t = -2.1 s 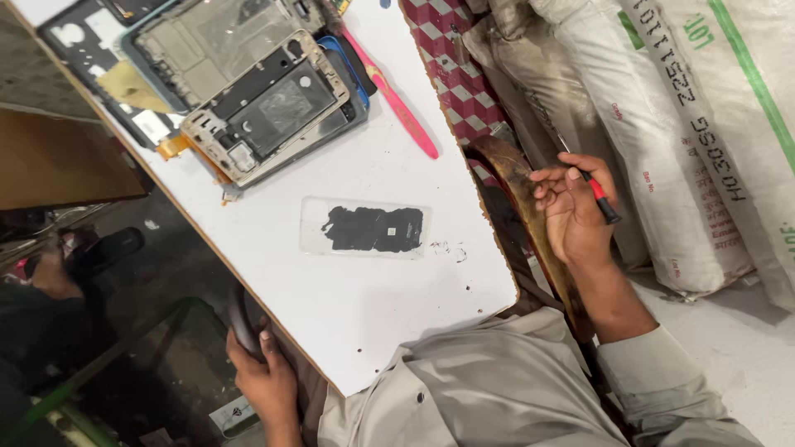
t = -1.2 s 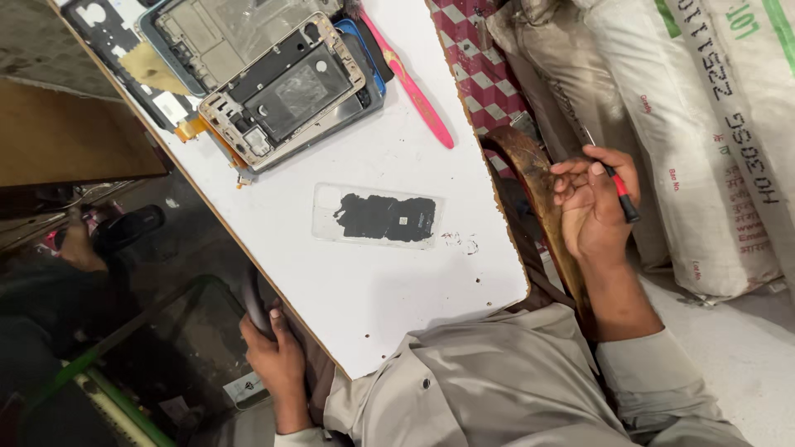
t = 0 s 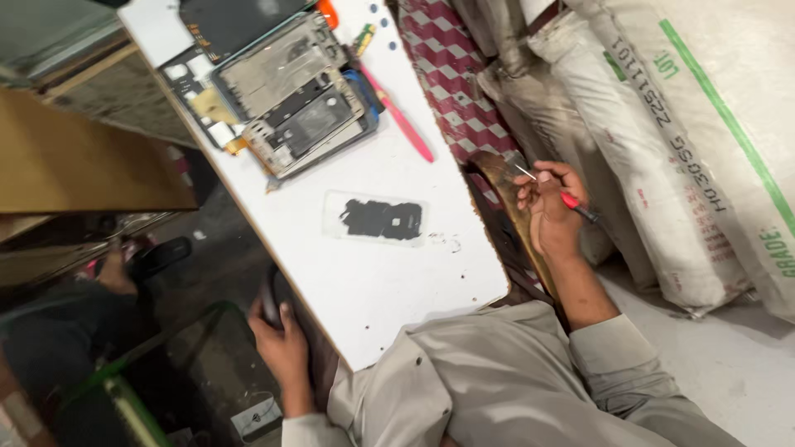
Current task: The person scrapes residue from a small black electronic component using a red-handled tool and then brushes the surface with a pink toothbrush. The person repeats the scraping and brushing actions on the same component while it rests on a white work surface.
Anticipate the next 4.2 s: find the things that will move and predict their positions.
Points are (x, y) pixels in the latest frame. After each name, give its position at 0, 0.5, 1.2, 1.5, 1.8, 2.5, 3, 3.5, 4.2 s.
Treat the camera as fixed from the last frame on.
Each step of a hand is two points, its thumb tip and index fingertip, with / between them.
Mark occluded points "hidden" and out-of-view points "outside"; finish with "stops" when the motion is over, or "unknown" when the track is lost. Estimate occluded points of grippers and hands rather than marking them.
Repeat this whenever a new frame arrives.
red and black handled screwdriver: (568, 199) (541, 196) (546, 197) (545, 198) (545, 198) (545, 201) (542, 203) (544, 202) (469, 239)
left hand: (280, 303)/(251, 301) (377, 241)/(364, 206) (398, 225)/(387, 187) stops
right hand: (544, 174)/(539, 168) (511, 183)/(514, 173) (523, 180)/(515, 174) (521, 181)/(513, 175) (523, 181)/(513, 176) (520, 185)/(513, 179) (517, 185)/(511, 179) (519, 185)/(509, 183) (442, 236)/(439, 230)

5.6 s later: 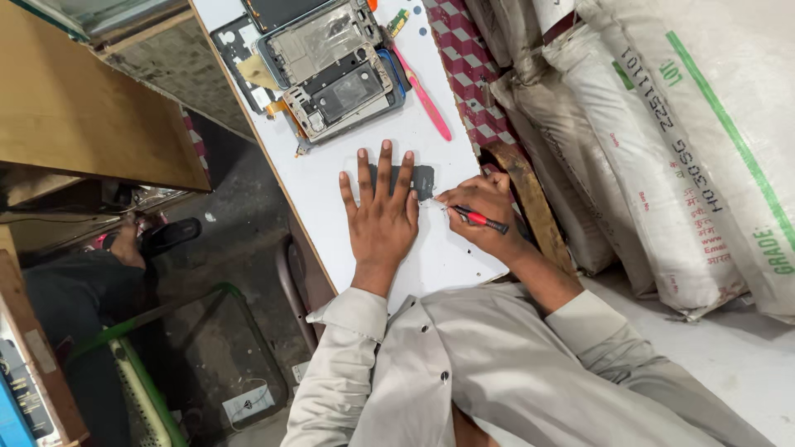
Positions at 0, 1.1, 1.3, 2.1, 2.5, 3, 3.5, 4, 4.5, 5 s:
red and black handled screwdriver: (475, 217) (472, 207) (472, 208) (478, 197) (474, 203) stops
right hand: (448, 210)/(449, 206) (445, 201)/(449, 197) (446, 201)/(444, 194) (447, 193)/(450, 189) (446, 195)/(449, 192) (444, 204)/(446, 200) (443, 197)/(446, 193) (442, 201)/(443, 196) (443, 201)/(445, 198) (444, 200)/(450, 198)

